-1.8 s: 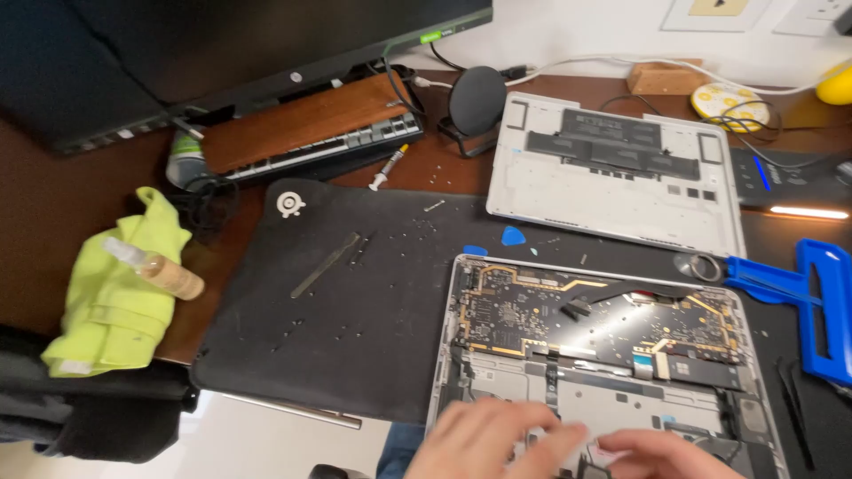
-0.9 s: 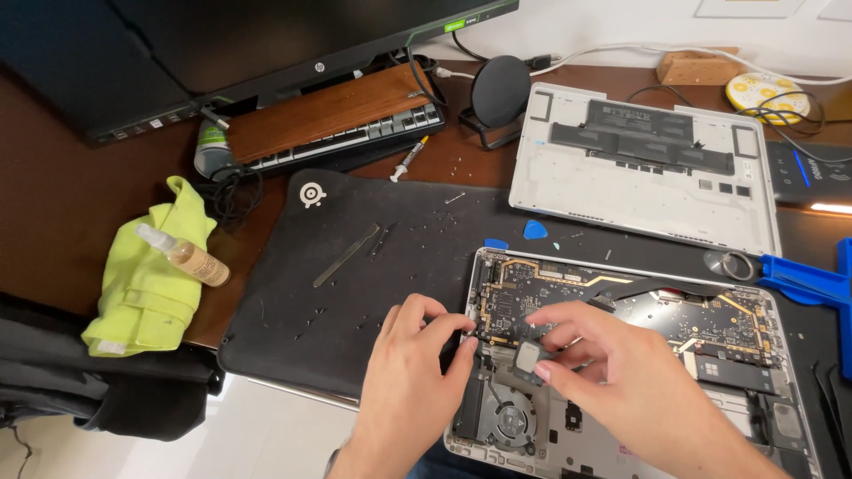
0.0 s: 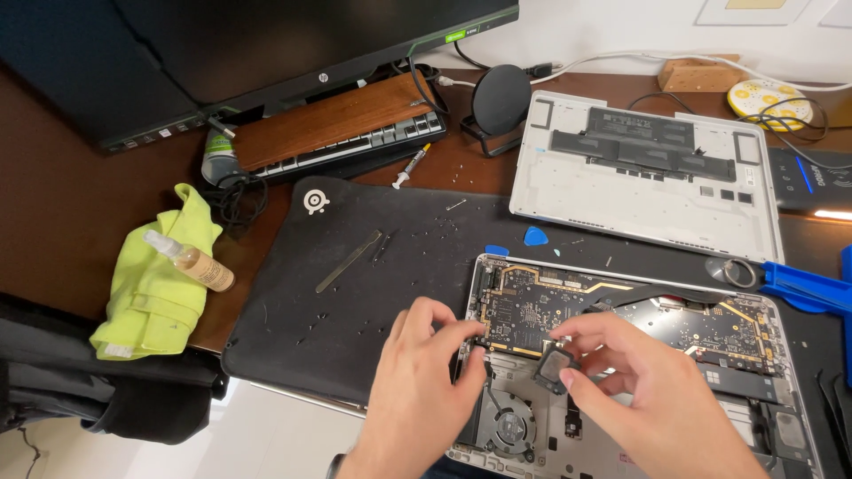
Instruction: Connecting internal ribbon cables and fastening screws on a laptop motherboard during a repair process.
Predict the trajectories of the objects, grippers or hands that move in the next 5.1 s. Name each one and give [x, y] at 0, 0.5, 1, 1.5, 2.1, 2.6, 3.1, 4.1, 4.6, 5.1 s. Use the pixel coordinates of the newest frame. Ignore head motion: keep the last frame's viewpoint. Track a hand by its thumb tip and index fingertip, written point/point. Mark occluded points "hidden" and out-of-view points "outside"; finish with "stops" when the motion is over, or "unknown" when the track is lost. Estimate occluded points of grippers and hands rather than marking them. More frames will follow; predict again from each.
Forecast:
small black speaker module with silver face: [554, 366] [603, 377] [643, 379] [591, 368] [584, 362] [587, 363] [596, 365] [600, 367] [586, 372] [576, 375]
left hand: [477, 349]/[481, 329] [472, 371]/[478, 334] [461, 371]/[481, 336] [457, 370]/[477, 334] [453, 367]/[488, 340] [452, 367]/[484, 340] [471, 333]/[461, 339] [471, 340]/[470, 329] [465, 338]/[461, 348] [464, 346]/[468, 358]
right hand: [569, 372]/[554, 342] [612, 382]/[582, 345] [641, 393]/[593, 345] [632, 358]/[587, 339] [650, 342]/[589, 341] [651, 343]/[594, 340] [663, 346]/[605, 342] [670, 349]/[607, 343] [624, 371]/[592, 344] [602, 391]/[585, 343]

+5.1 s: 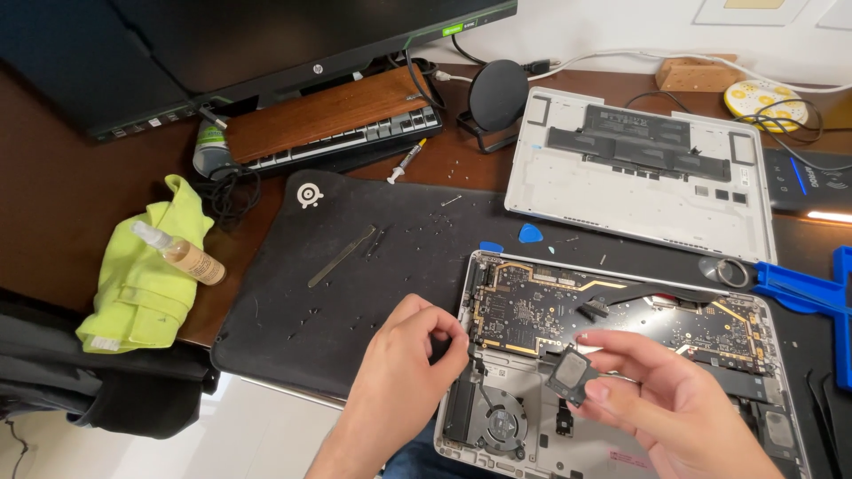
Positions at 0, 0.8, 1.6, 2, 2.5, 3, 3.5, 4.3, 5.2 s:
small black speaker module with silver face: [571, 374] [581, 279] [744, 418] [757, 419] [767, 426] [750, 428] [668, 400] [483, 336] [469, 352]
left hand: [459, 344]/[463, 356] [465, 367]/[464, 379] [460, 346]/[462, 352] [492, 340]/[485, 330] [556, 355]/[566, 360] [379, 293]/[380, 296] [395, 309]/[396, 289] [466, 371]/[473, 372] [478, 413]/[491, 429]
right hand: [597, 391]/[581, 342] [611, 276]/[584, 255] [778, 431]/[761, 383] [791, 432]/[776, 388] [794, 436]/[779, 392] [782, 437]/[766, 397] unknown

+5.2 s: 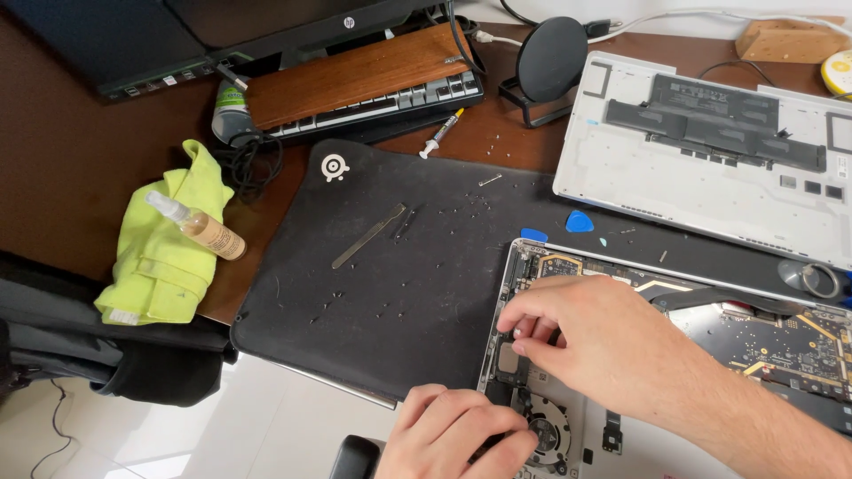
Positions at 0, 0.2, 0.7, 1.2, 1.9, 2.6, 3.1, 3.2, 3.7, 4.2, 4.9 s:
left hand: [518, 432]/[531, 450] [513, 434]/[527, 449] [518, 433]/[530, 446] [514, 429]/[537, 446] [515, 433]/[534, 443] [518, 431]/[530, 435] [492, 391]/[517, 405] [499, 378]/[507, 380] [493, 344]/[504, 334] [475, 344]/[493, 335] [465, 347]/[498, 341]
right hand: [526, 345]/[506, 342] [525, 340]/[515, 342] [520, 338]/[508, 342] [511, 347]/[505, 346] [509, 361]/[508, 349] [505, 360]/[503, 350] [539, 345]/[538, 337] [564, 366]/[555, 360] [534, 436]/[519, 414] [505, 434]/[503, 382] [476, 430]/[491, 383]

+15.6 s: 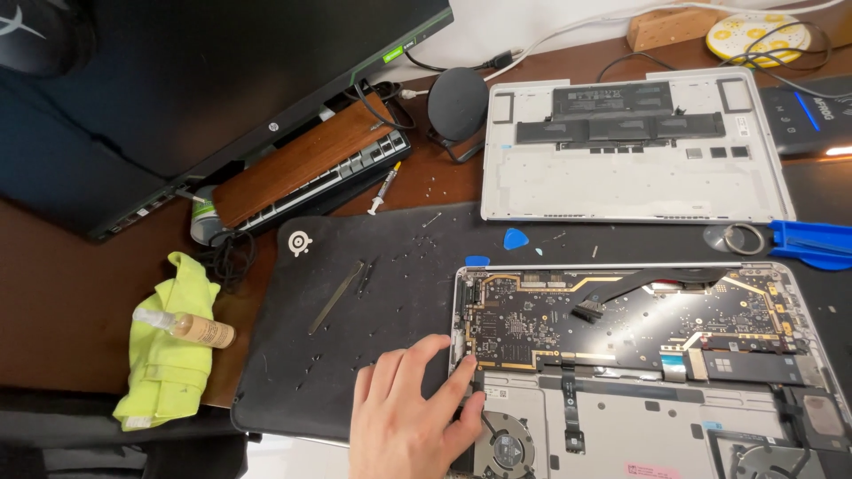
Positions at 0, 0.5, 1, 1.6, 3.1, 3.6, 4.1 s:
left hand: [470, 391]/[470, 365] [464, 387]/[464, 360] [466, 382]/[463, 364] [490, 369]/[470, 367] [573, 370]/[610, 253] [524, 217]/[530, 195] [479, 192]/[493, 191]

